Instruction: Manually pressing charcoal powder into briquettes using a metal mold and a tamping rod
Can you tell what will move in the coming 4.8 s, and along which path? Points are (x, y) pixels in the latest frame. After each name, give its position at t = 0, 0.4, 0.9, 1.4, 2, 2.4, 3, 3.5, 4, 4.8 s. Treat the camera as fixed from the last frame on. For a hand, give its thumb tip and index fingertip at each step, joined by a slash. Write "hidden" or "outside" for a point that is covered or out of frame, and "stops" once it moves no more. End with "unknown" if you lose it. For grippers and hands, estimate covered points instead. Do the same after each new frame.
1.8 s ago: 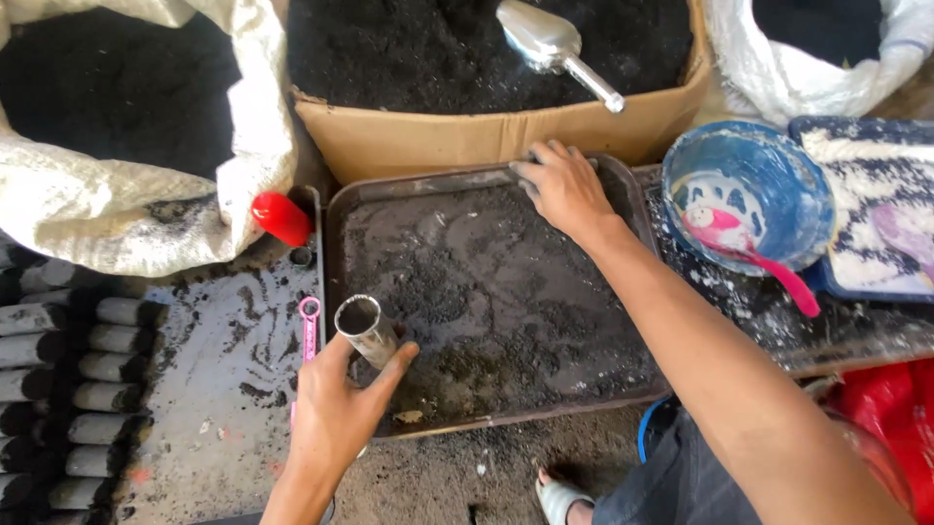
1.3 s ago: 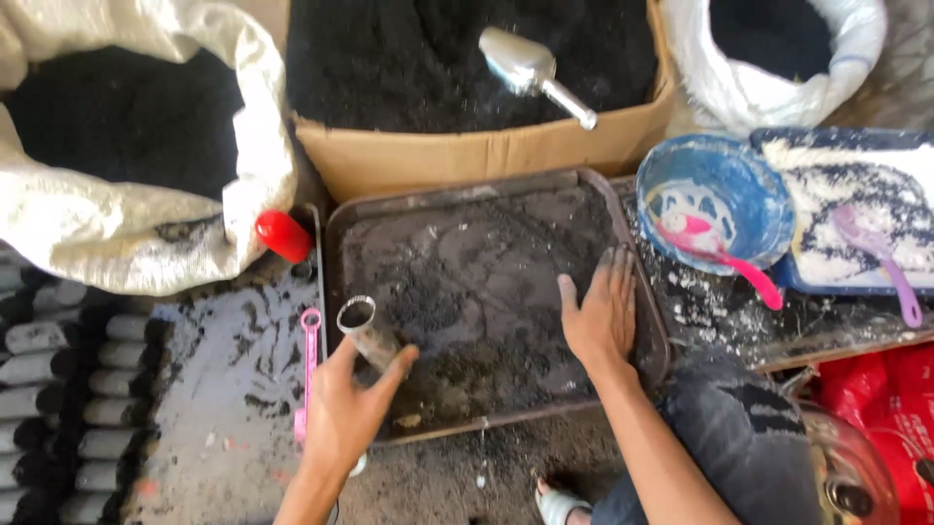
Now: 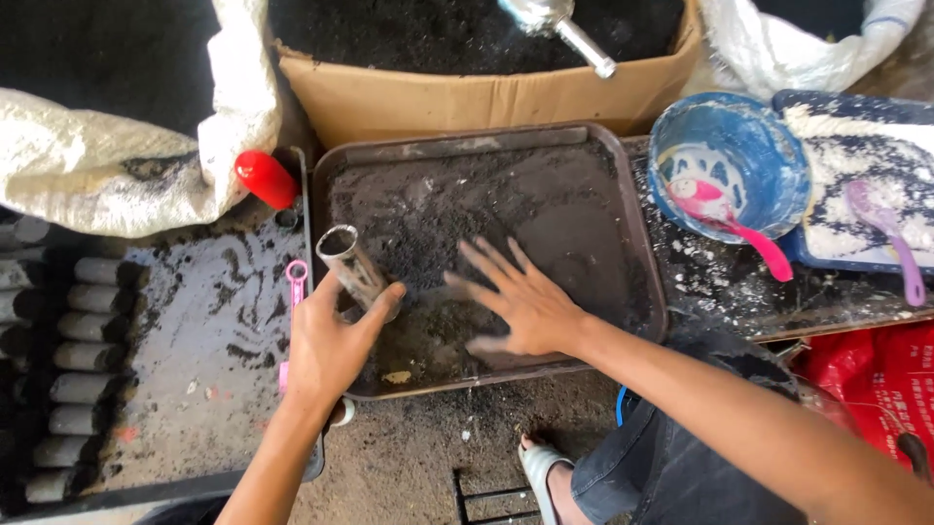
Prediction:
metal tube mold: (355, 268) (353, 267) (341, 261) (320, 254) (307, 249) (298, 251) (317, 246) (294, 243) (301, 242) (305, 242)
left hand: (401, 291)/(379, 291) (406, 289)/(378, 288) (392, 280)/(368, 283) (372, 272)/(351, 274) (362, 266)/(338, 265) (351, 268)/(331, 271) (364, 266)/(347, 263) (349, 258)/(327, 254) (360, 262)/(336, 260) (362, 261)/(336, 261)
right hand: (467, 352)/(457, 288) (444, 275)/(444, 218) (453, 371)/(416, 312) (391, 291)/(397, 239) (366, 356)/(367, 278) (378, 378)/(374, 297) (340, 360)/(348, 280) (453, 232)/(479, 208) (448, 212)/(439, 194) (466, 226)/(451, 214)

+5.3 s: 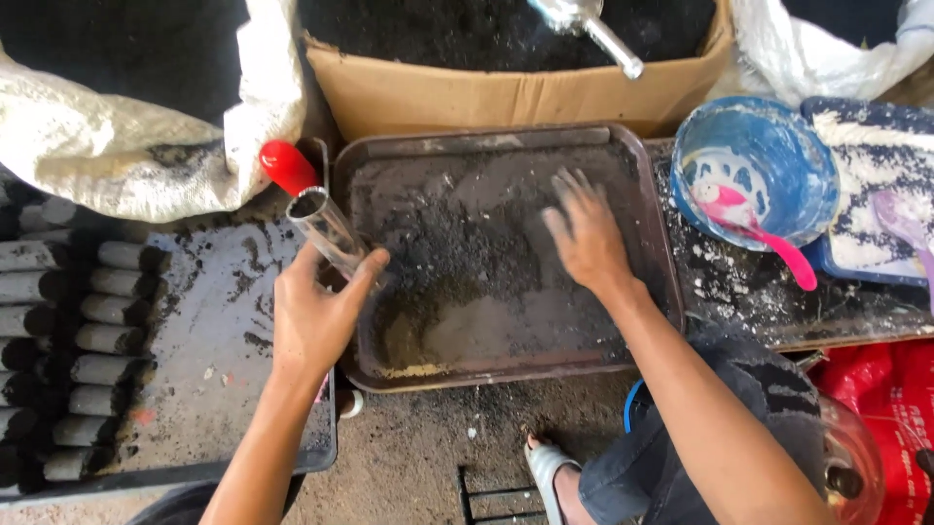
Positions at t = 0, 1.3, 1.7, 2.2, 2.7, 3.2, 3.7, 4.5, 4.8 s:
metal tube mold: (331, 233) (331, 236) (333, 237) (335, 240) (325, 235) (334, 234) (325, 229) (302, 227) (307, 221)
left hand: (389, 253)/(363, 249) (387, 254)/(361, 256) (392, 254)/(366, 255) (388, 258)/(359, 256) (379, 255)/(355, 259) (386, 257)/(359, 260) (373, 252)/(350, 248) (352, 246)/(328, 243) (357, 241)/(337, 244)
right hand: (546, 211)/(550, 182) (556, 239)/(546, 198) (553, 239)/(529, 211) (534, 220)/(509, 186) (527, 218)/(514, 195) (513, 214)/(513, 212) (471, 198)/(453, 191) (489, 208)/(471, 208) (389, 294)/(383, 279)

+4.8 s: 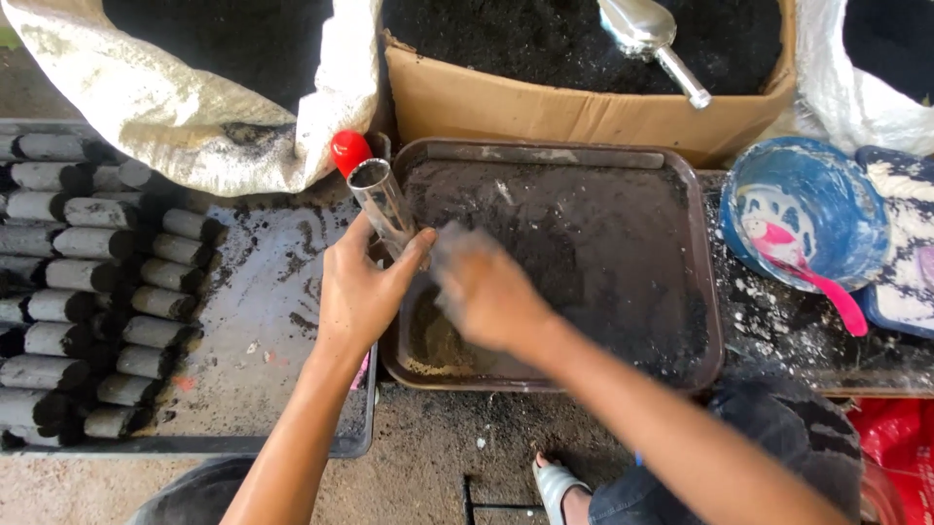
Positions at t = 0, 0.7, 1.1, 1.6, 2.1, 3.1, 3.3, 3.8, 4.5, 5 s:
metal tube mold: (385, 206) (399, 218) (411, 232) (391, 216) (383, 218) (414, 233) (470, 271) (525, 296) stops
left hand: (432, 230)/(408, 231) (446, 244)/(418, 242) (447, 255)/(424, 252) (430, 237)/(407, 228) (425, 241)/(395, 231) (453, 263)/(432, 247) (502, 299)/(489, 269) (541, 306)/(546, 294) stops
right hand: (440, 287)/(434, 272) (524, 264)/(543, 217) (466, 253)/(480, 200) (441, 315)/(437, 250) (453, 282)/(448, 265) (546, 188)/(536, 200) (628, 234)/(634, 223) (612, 231)/(602, 228) (585, 243)/(591, 266) (596, 244)/(600, 256)

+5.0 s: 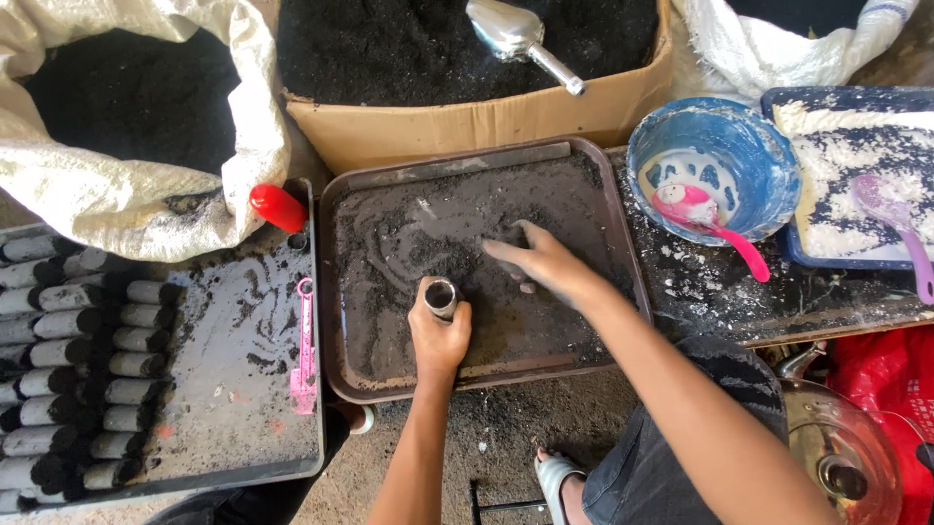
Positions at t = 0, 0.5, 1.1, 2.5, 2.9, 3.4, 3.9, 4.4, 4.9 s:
left hand: (460, 308)/(456, 299) (459, 306)/(454, 297) (460, 306)/(454, 296) (459, 304)/(451, 292) (465, 297)/(454, 288) (455, 299)/(446, 293) (460, 299)/(447, 287) (451, 308)/(438, 293) (452, 305)/(433, 286)
right hand: (482, 245)/(497, 254) (497, 262)/(500, 255) (485, 266)/(520, 239) (497, 227)/(496, 218) (440, 295)/(431, 270) (428, 309)/(423, 291) (483, 256)/(481, 232) (451, 296)/(425, 267) (471, 376)/(464, 315)

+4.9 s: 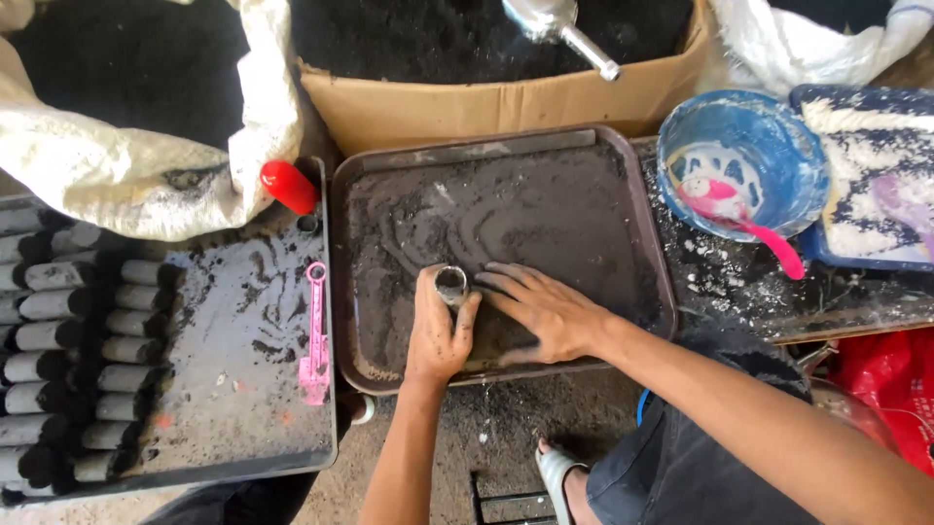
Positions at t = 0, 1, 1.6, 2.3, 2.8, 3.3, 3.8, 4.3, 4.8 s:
right hand: (495, 367)/(486, 304) (514, 234)/(522, 271) (525, 232)/(529, 211) (565, 205)/(578, 237) (588, 194)/(580, 229) (507, 230)/(490, 232) (454, 285)/(444, 263) (445, 276)/(436, 250) (506, 372)/(514, 256)

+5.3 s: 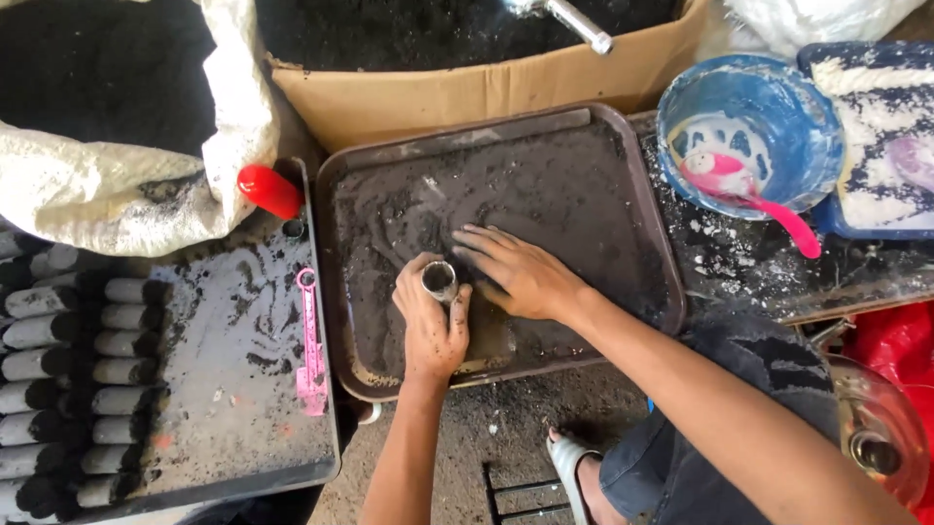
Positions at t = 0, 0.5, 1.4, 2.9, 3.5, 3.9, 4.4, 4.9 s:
right hand: (480, 286)/(464, 256) (511, 328)/(492, 284) (514, 326)/(499, 319) (393, 235)/(376, 222) (435, 245)/(462, 268) (496, 309)/(510, 245) (475, 301)/(471, 286) (483, 281)/(460, 249)

